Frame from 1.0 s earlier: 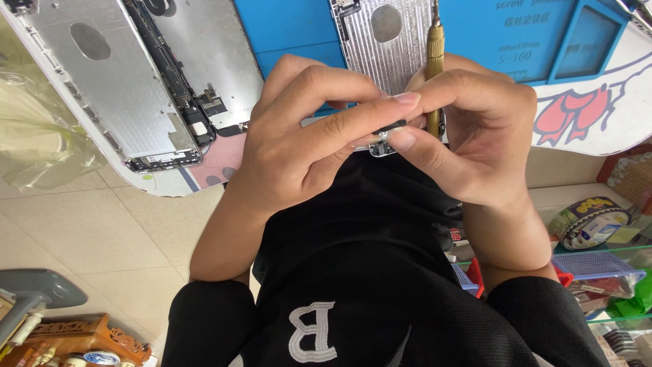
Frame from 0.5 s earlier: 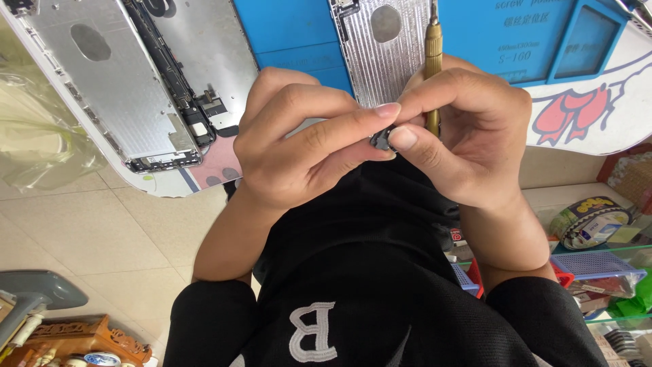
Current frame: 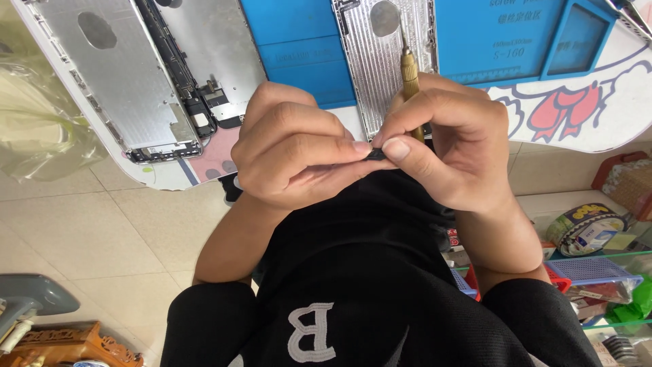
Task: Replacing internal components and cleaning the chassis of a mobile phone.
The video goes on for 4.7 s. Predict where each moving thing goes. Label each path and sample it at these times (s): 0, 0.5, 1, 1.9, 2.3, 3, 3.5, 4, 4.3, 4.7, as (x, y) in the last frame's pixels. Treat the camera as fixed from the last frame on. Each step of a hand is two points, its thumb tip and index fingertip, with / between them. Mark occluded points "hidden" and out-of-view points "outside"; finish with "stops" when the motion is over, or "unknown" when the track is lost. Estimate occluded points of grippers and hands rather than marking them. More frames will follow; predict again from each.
small black phone component: (376, 154) (376, 165) (379, 76) (353, 30) (349, 30) (346, 32) (341, 28) (337, 10) (336, 9) (342, 11)
brass-handled screwdriver: (411, 84) (411, 101) (436, 24) (412, 4) outside outside outside outside outside hidden
left hand: (396, 164)/(359, 142) (384, 176)/(358, 165) (377, 122)/(367, 114) (343, 54)/(326, 12) (351, 44)/(335, 11) (323, 22)/(325, 26) (320, 15)/(320, 21) (309, 19)/outside (326, 59)/(329, 13) (337, 66)/(336, 12)
right hand: (387, 142)/(388, 136) (394, 158)/(382, 148) (398, 81)/(412, 81) (381, 17)/(385, 19) (379, 23)/(381, 23) (376, 35)/(376, 20) (381, 44)/(384, 34) (388, 39)/(387, 30) (386, 35)/(385, 26) (383, 30)/(382, 21)

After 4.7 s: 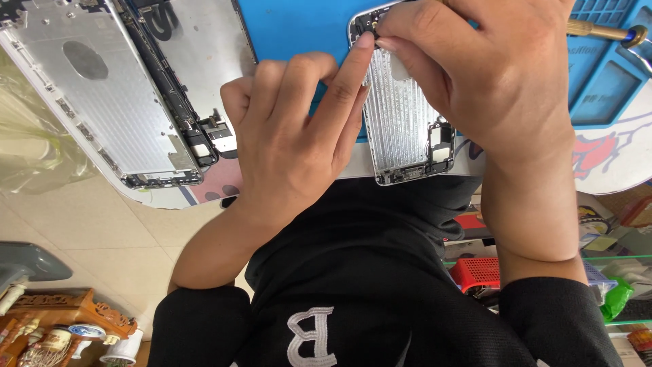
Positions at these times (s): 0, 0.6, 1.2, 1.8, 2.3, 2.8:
small black phone component: (371, 34) (374, 33) (372, 33) (349, 43) (364, 58) (412, 121)
left hand: (357, 91)/(365, 40) (352, 88)/(367, 33) (360, 83)/(366, 39) (328, 40)/(329, 26) (348, 53)/outside (393, 116)/(409, 110)
right hand: (415, 59)/(416, 50) (420, 57)/(419, 52) (411, 71)/(414, 64) (467, 31)/(446, 21) (474, 16)/outside (422, 119)/(424, 110)

